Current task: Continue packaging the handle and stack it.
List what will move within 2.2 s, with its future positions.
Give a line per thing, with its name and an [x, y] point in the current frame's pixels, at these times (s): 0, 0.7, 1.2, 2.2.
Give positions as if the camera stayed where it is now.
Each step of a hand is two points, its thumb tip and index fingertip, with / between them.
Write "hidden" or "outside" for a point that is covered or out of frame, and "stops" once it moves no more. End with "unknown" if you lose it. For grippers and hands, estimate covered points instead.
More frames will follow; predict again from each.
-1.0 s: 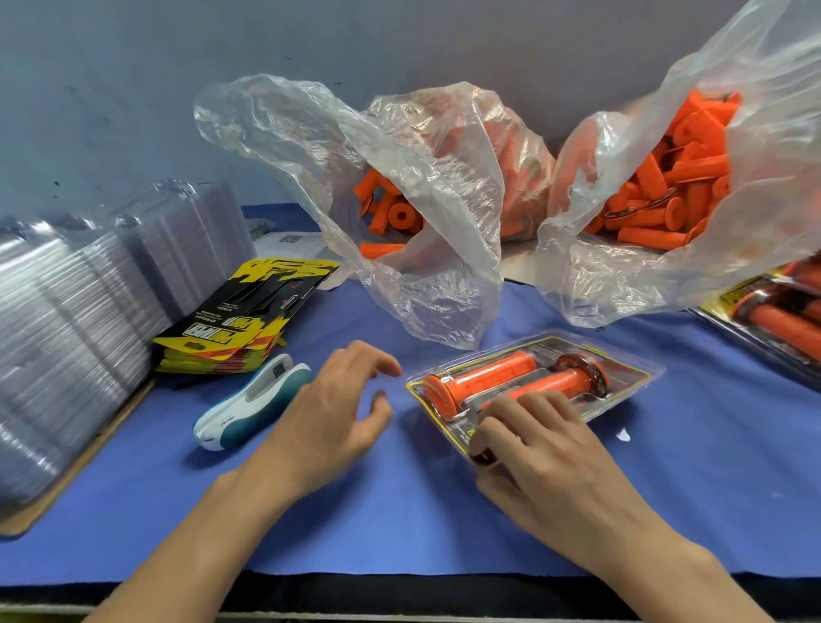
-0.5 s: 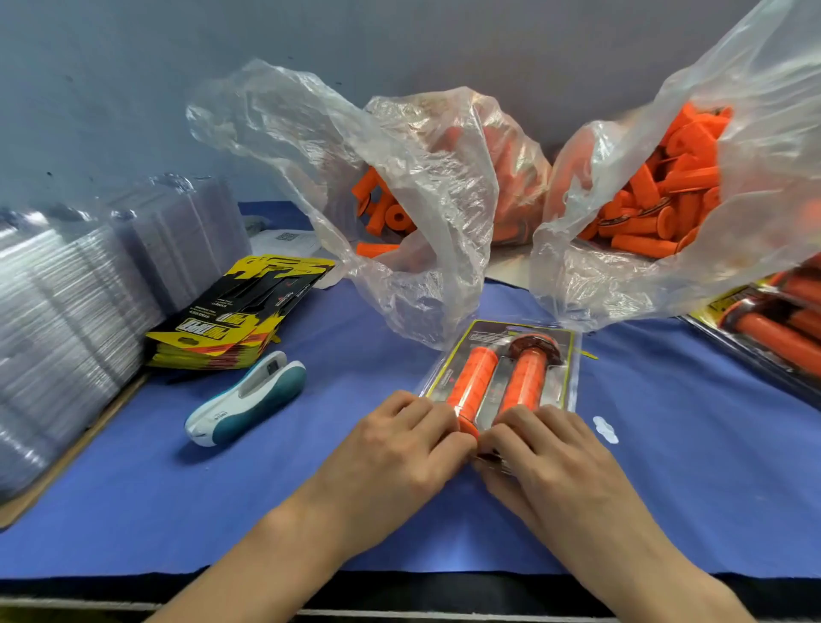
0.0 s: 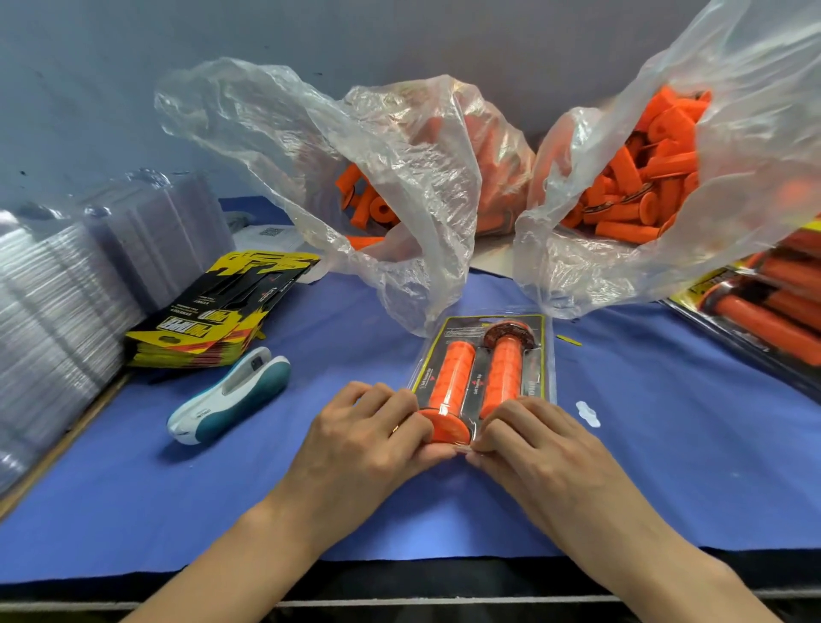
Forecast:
clear blister pack with two orange grips: [480, 380] [501, 378] [490, 381] [483, 395]
left hand: [451, 433]/[413, 431] [453, 434]/[437, 433] [447, 443]/[418, 438] [441, 383]/[431, 403]
right hand: [471, 442]/[489, 453] [479, 436]/[480, 440] [520, 448]/[555, 453] [531, 368]/[519, 398]

